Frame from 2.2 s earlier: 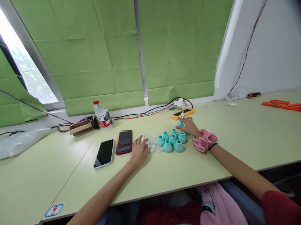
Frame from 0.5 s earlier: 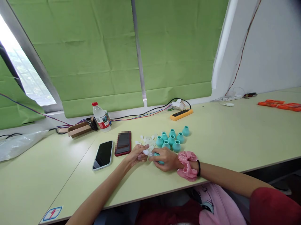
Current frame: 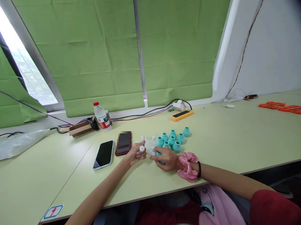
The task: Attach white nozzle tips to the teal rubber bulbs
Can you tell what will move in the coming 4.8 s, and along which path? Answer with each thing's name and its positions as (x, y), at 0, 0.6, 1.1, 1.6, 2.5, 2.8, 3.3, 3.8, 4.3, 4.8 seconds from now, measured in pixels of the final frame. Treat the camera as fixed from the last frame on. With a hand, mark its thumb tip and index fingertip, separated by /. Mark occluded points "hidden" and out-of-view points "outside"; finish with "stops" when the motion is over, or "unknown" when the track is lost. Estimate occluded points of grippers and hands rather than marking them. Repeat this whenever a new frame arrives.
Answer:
left hand: (145, 141)/(140, 150) (147, 143)/(147, 142) (152, 150)/(155, 145) (150, 152)/(156, 147) (151, 150)/(153, 151) (151, 151)/(152, 152) (151, 153)/(152, 150) (151, 153)/(151, 153) (151, 152)/(151, 156) (150, 154)/(152, 156)

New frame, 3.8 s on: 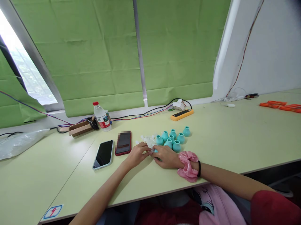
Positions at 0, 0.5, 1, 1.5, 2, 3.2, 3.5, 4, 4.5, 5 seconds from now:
left hand: (151, 153)/(152, 153) (151, 152)/(151, 156) (150, 154)/(152, 156) (151, 153)/(152, 155) (150, 153)/(152, 155) (150, 154)/(152, 156) (149, 154)/(152, 156) (149, 155)/(151, 159) (149, 154)/(150, 157) (150, 155)/(151, 155)

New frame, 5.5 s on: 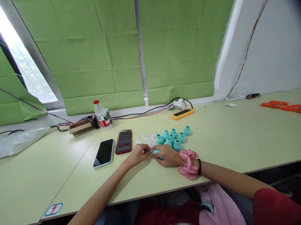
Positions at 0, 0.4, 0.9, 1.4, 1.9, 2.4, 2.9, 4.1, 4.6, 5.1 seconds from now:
left hand: (151, 152)/(152, 153) (150, 153)/(153, 155) (151, 153)/(152, 155) (150, 153)/(153, 154) (149, 154)/(151, 157) (149, 155)/(151, 158) (148, 155)/(149, 157) (149, 154)/(151, 158) (149, 154)/(149, 158) (148, 152)/(149, 153)

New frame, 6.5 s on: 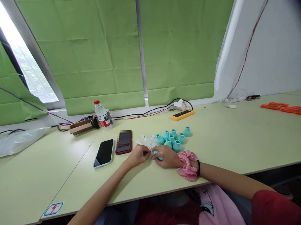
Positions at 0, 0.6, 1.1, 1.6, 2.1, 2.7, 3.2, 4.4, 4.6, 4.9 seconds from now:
left hand: (149, 154)/(151, 157) (150, 155)/(150, 158) (149, 154)/(148, 159) (150, 153)/(149, 155) (149, 153)/(148, 155) (151, 154)/(150, 155) (150, 153)/(148, 157) (152, 148)/(150, 154) (151, 147)/(149, 154) (150, 146)/(147, 154)

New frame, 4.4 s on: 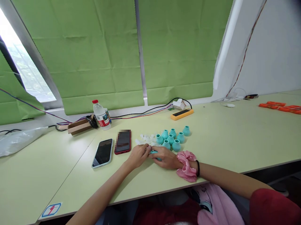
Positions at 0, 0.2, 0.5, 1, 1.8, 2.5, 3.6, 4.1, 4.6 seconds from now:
teal rubber bulb: (156, 154) (156, 155) (156, 153) (156, 153) (156, 156) (156, 157) (160, 143) (173, 121) (187, 121)
left hand: (151, 148)/(149, 154) (150, 147)/(148, 154) (149, 145)/(146, 154) (151, 147)/(146, 157) (150, 150)/(147, 160) (149, 147)/(147, 158) (149, 147)/(150, 137) (157, 156)/(160, 144) (157, 156)/(160, 146)
right hand: (154, 159)/(148, 160) (153, 158)/(148, 158) (154, 157)/(148, 157) (153, 158)/(147, 158) (151, 160)/(147, 160) (152, 165)/(148, 164) (158, 147)/(153, 140) (171, 126)/(174, 118) (186, 123)/(186, 118)

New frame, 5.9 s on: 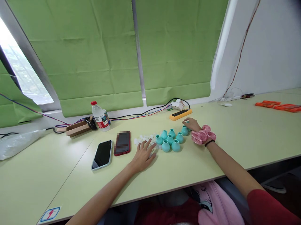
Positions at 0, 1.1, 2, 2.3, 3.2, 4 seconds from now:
white nozzle tip: hidden hidden hidden (151, 148) (154, 152) (156, 153)
left hand: (155, 154)/(157, 144) (147, 152)/(151, 147) (146, 151)/(147, 151) (146, 149)/(148, 150) (149, 153)/(152, 150) (153, 153)/(156, 152)

